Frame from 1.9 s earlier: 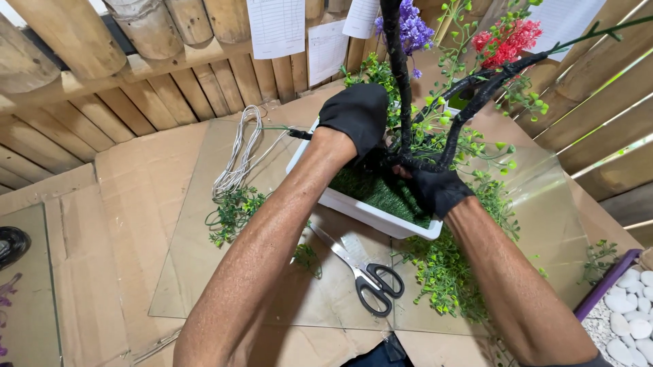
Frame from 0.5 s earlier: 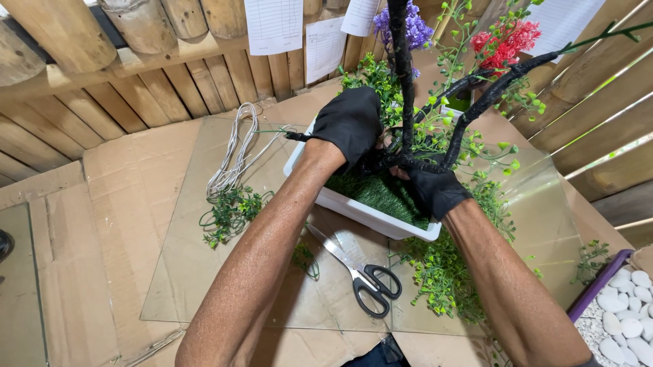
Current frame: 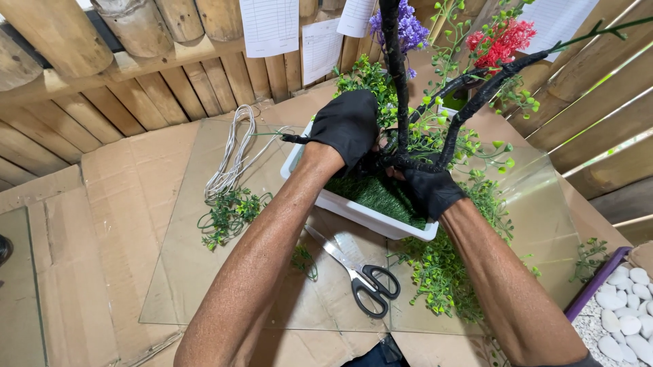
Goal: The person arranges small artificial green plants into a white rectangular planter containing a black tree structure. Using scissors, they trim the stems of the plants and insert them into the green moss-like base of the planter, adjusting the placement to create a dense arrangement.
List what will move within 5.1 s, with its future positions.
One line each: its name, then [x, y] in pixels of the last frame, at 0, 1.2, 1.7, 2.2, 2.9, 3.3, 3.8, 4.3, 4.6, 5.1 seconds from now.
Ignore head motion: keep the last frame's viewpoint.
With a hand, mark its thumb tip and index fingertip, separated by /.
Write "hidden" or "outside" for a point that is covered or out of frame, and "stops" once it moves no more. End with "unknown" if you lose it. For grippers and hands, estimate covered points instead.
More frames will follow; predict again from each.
small green plant sprig: [303, 260] [303, 260] [303, 260] [304, 267] [311, 259] [315, 262] [314, 262] [325, 261] stops
left hand: [383, 137]/[367, 122] [380, 130]/[377, 124] [299, 262]/[296, 247] [296, 284]/[289, 264] [307, 281]/[288, 257] [328, 270]/[325, 272] [329, 276]/[321, 279] [328, 278]/[313, 267] [324, 280]/[321, 277] [323, 275]/[324, 276]
right hand: [414, 166]/[394, 165] [406, 160]/[397, 163] [413, 176]/[412, 163] [365, 277]/[370, 259] [325, 282]/[319, 298] [332, 285]/[325, 293] [335, 282]/[326, 288] [338, 278]/[331, 292] [333, 279]/[327, 291] [341, 278]/[331, 288]

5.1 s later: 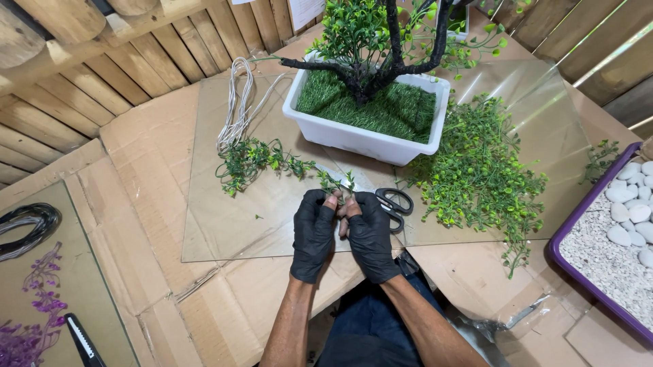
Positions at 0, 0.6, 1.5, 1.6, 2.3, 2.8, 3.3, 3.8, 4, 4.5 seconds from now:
small green plant sprig: [336, 185] [340, 185] [338, 181] [340, 182] [330, 185] [339, 93] [356, 55] stops
left hand: [333, 194]/[334, 197] [339, 195]/[339, 192] [340, 197]/[338, 194] [337, 197]/[336, 196] [334, 199]/[332, 198] [346, 103]/[345, 102] [354, 63]/[351, 61] [366, 54]/[363, 54] [362, 57]/[366, 58] [358, 59]/[356, 60]
right hand: [350, 194]/[342, 206] [348, 196]/[343, 205] [348, 200]/[342, 199] [346, 199]/[341, 200] [348, 194]/[341, 203] [352, 206]/[345, 192] [396, 115]/[394, 99] [410, 81]/[395, 99] [398, 97]/[388, 88] [400, 80]/[389, 86]

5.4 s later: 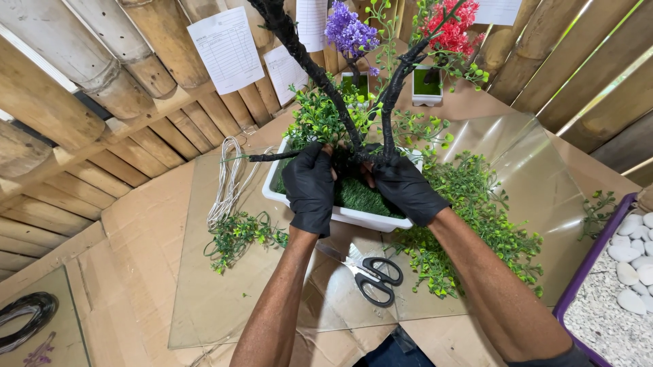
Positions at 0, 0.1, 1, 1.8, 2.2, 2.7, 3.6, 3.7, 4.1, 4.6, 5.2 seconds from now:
left hand: [328, 146]/[328, 145] [329, 146]/[328, 145] [333, 144]/[328, 143] [333, 143]/[329, 141] [338, 143]/[336, 143] [332, 144]/[334, 144] [326, 216]/[323, 203] [318, 237]/[314, 219] [292, 248]/[281, 229] [293, 253]/[286, 235] [276, 255]/[260, 237]
right hand: [376, 160]/[362, 163] [375, 160]/[361, 163] [370, 163]/[355, 163] [361, 176]/[347, 169] [363, 167]/[355, 171] [360, 166]/[355, 172] [373, 162]/[367, 171] [375, 160]/[368, 173] [376, 159]/[369, 179] [372, 160]/[367, 179] [376, 165]/[379, 189]

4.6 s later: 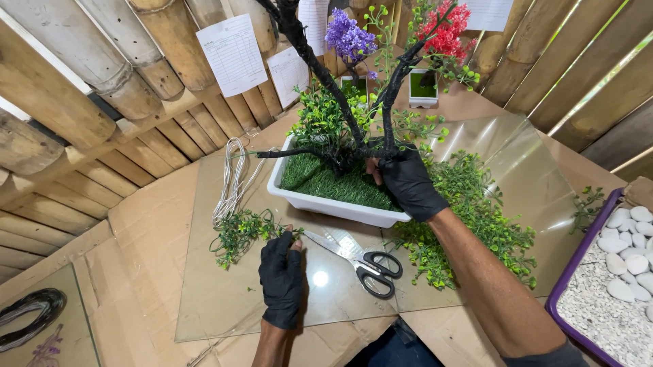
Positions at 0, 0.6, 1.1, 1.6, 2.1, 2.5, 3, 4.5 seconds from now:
small green plant sprig: [284, 231] [283, 237] [292, 240] [294, 247] [295, 249] [294, 251] [307, 220] [344, 228]
left hand: [296, 245]/[289, 228] [279, 247]/[264, 229] [286, 246]/[283, 237] [277, 250]/[282, 243] [278, 250]/[282, 243] [277, 251]/[279, 244] [296, 234]/[291, 228] [323, 233]/[322, 224]
right hand: [371, 154]/[367, 172] [375, 159]/[378, 181] [376, 160]/[376, 172] [380, 165]/[383, 169] [380, 155]/[377, 165] [381, 155]/[367, 153] [383, 150]/[382, 157] [386, 148]/[383, 156]

